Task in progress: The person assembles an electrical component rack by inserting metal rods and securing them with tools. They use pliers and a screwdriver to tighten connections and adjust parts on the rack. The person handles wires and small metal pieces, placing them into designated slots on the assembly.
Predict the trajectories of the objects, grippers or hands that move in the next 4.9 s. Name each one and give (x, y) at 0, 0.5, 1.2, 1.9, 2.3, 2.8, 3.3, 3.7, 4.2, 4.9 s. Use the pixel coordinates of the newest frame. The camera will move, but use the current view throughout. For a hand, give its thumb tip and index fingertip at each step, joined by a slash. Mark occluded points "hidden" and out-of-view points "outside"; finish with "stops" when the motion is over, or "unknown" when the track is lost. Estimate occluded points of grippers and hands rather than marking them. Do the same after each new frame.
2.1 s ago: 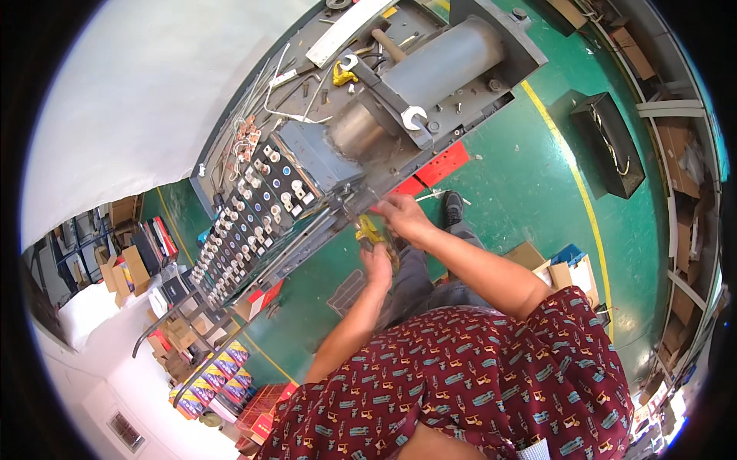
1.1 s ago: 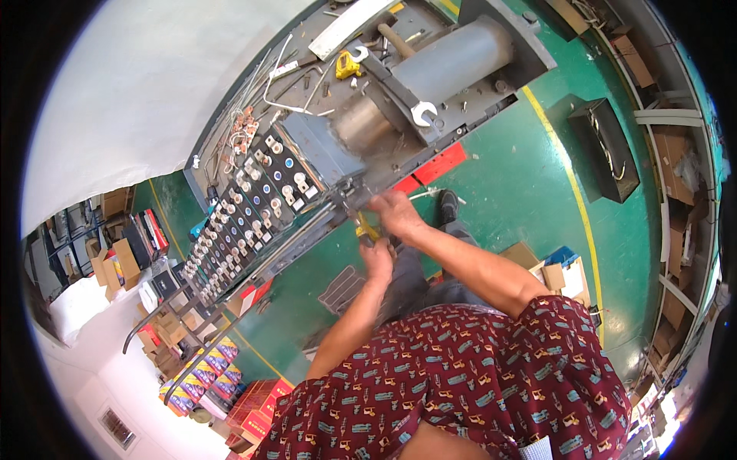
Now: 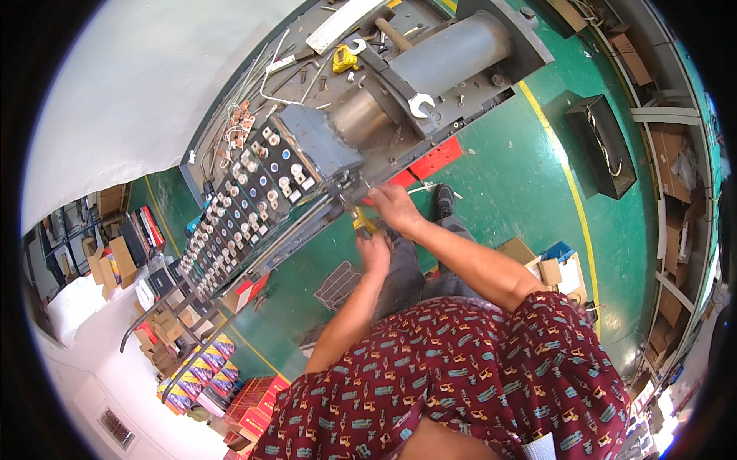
yellow-handled pliers: (362, 222) (363, 223) (363, 225) (362, 230) (368, 236) (334, 257) (327, 252) stops
small silver wrench: (367, 185) (366, 188) (368, 188) (372, 188) (393, 207) (356, 227) (377, 189) (371, 187) (368, 187) (374, 192)
left hand: (381, 229)/(379, 224) (382, 231)/(371, 218) (373, 237)/(364, 221) (375, 248)/(374, 225) (377, 262)/(381, 238) (345, 268)/(345, 256) (340, 259)/(338, 251) stops
right hand: (372, 195)/(370, 202) (369, 197)/(366, 207) (370, 196)/(368, 207) (376, 197)/(377, 200) (392, 221)/(398, 224) (360, 239)/(364, 245) (381, 199)/(379, 206) (378, 195)/(373, 195) (374, 194)/(375, 202) (379, 201)/(380, 207)

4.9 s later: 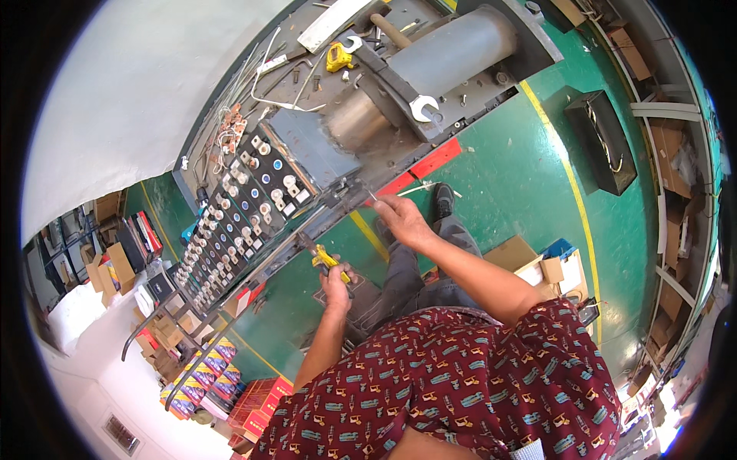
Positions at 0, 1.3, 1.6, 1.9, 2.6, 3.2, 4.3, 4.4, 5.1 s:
yellow-handled pliers: (324, 259) (343, 237) (341, 255) (298, 296) (183, 258) (197, 213) (218, 216) stops
small silver wrench: (372, 194) (436, 191) (464, 224) (387, 240) (421, 249) (451, 276) hidden hidden (374, 289)
long metal rod: hidden hidden hidden hidden hidden (202, 138) (212, 116) (212, 116) (154, 161)
left hand: (339, 266)/(337, 257) (359, 250)/(349, 236) (349, 273)/(339, 258) (311, 309)/(304, 303) (200, 264)/(192, 255) (210, 220)/(202, 204) (219, 151)/(217, 145) (222, 152)/(220, 146) (171, 204)/(173, 210)
right hand: (378, 205)/(379, 210) (441, 199)/(443, 203) (464, 230)/(470, 234) (391, 254)/(405, 256) (412, 253)/(415, 266) (442, 281)/(444, 286) (405, 347)/(408, 351) (403, 347)/(406, 351) (368, 292)/(369, 300)

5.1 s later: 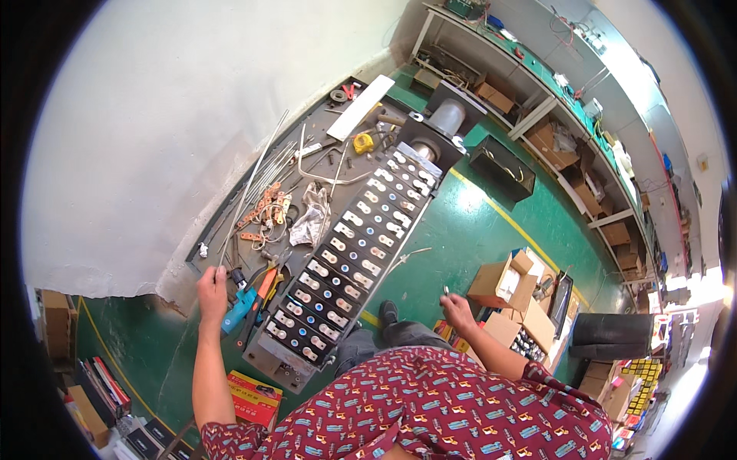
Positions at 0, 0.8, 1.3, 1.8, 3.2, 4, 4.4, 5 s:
small silver wrench: (446, 293) (423, 199) hidden hidden (432, 278) (248, 360) (260, 330) (260, 320)
long metal rod: (246, 187) (224, 411) (294, 432) (300, 410) (215, 401) (176, 347) (167, 305) (189, 241)
left hand: (223, 269)/(219, 281) (275, 387)/(282, 374) (298, 379)/(300, 375) (313, 365)/(317, 364) (284, 404)/(286, 396) (219, 392)/(227, 393) (177, 356)/(182, 357) (172, 289)/(179, 294)
right hand: (443, 297)/(445, 307) (424, 204)/(418, 195) (425, 203)/(418, 195) (429, 197)/(421, 187) (429, 273)/(432, 279) (261, 362)/(257, 354) (271, 337)/(270, 319) (269, 336)/(268, 329)

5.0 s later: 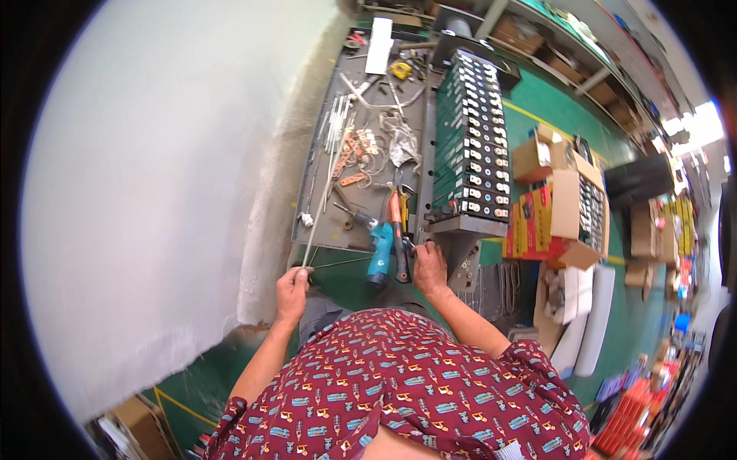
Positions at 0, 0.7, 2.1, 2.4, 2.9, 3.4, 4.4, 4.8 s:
small silver wrench: (411, 245) (428, 258) stops
long metal rod: (326, 190) (317, 138) (453, 135) (457, 145) (455, 144) (458, 152) (452, 151) (442, 139)
left hand: (305, 270)/(312, 273) (324, 189)/(330, 186) (458, 107)/(453, 112) (459, 114)/(455, 120) (455, 123)/(448, 125) (460, 124)/(454, 132) (455, 122)/(451, 131) (440, 110)/(439, 116)
right hand: (422, 258)/(418, 252) (360, 245)/(358, 239) (451, 201)/(452, 199) (451, 213)/(453, 212) (443, 229)/(441, 232) (452, 250)/(450, 252) (445, 243)/(444, 243) (445, 204)/(446, 204)

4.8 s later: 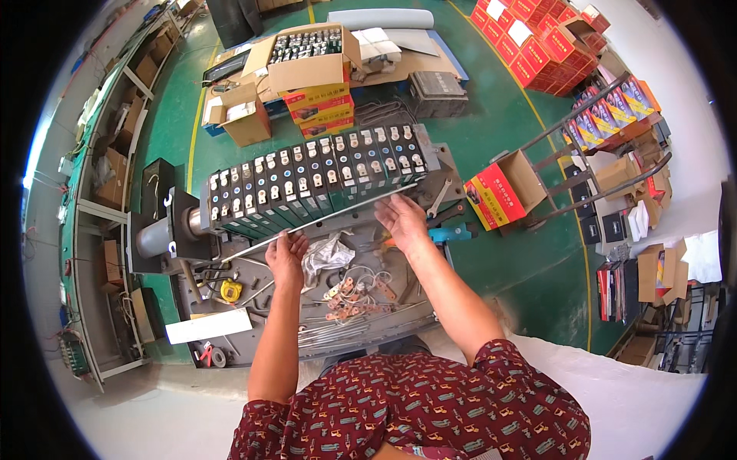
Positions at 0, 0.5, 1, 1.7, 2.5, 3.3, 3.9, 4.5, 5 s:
long metal rod: (320, 220) (320, 219) (339, 204) (338, 203) (344, 198) (327, 210) (338, 205) (336, 206) (327, 210)
left hand: (282, 233)/(287, 233) (284, 228)/(291, 232) (310, 207)/(321, 212) (306, 208)/(319, 215) (268, 241)/(272, 237) (217, 239)/(222, 243) (205, 240)/(209, 243) (206, 238)/(209, 247) (213, 236)/(219, 239)
right hand: (395, 195)/(391, 194) (400, 194)/(398, 196) (371, 196)/(367, 198) (370, 196)/(366, 198) (365, 195)/(362, 198) (422, 207)/(419, 206) (418, 198)/(413, 190) (418, 187)/(413, 189) (428, 203)/(425, 203)

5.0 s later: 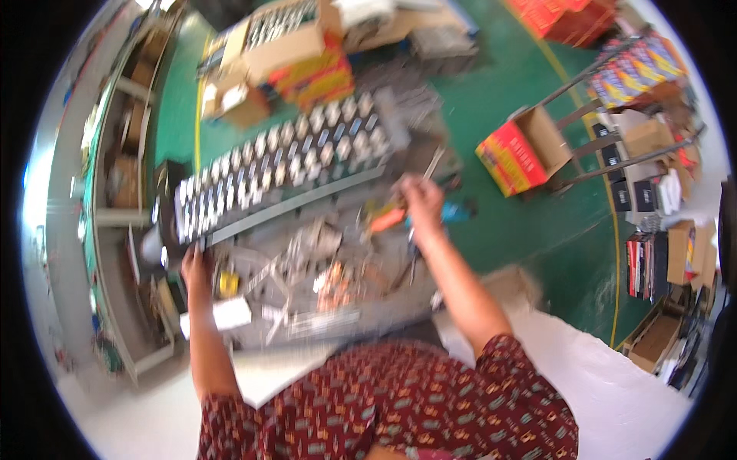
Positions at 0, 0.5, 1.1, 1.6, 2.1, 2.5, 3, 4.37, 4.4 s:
flat white board: (221, 316) (221, 316) (221, 316) (221, 316) (221, 316) (221, 316) (215, 321) (212, 330) (213, 330)
bent white strip: (284, 293) (284, 293) (284, 293) (284, 293) (284, 293) (284, 293) (284, 293) (263, 296) (264, 296)
left hand: (197, 243)/(203, 245) (315, 329)/(318, 334) (314, 368)/(316, 368) (317, 356)/(321, 357) (315, 340)/(318, 347) (303, 328)/(291, 318) (249, 321)/(237, 300) (245, 340)/(239, 320) (247, 340)/(241, 319)
right hand: (407, 182)/(403, 182) (430, 203)/(429, 199) (422, 116)/(418, 109) (437, 116)/(434, 109) (413, 175)/(408, 171) (379, 306)/(379, 299) (386, 301)/(387, 295) (316, 308)/(316, 308) (319, 306)/(319, 307)

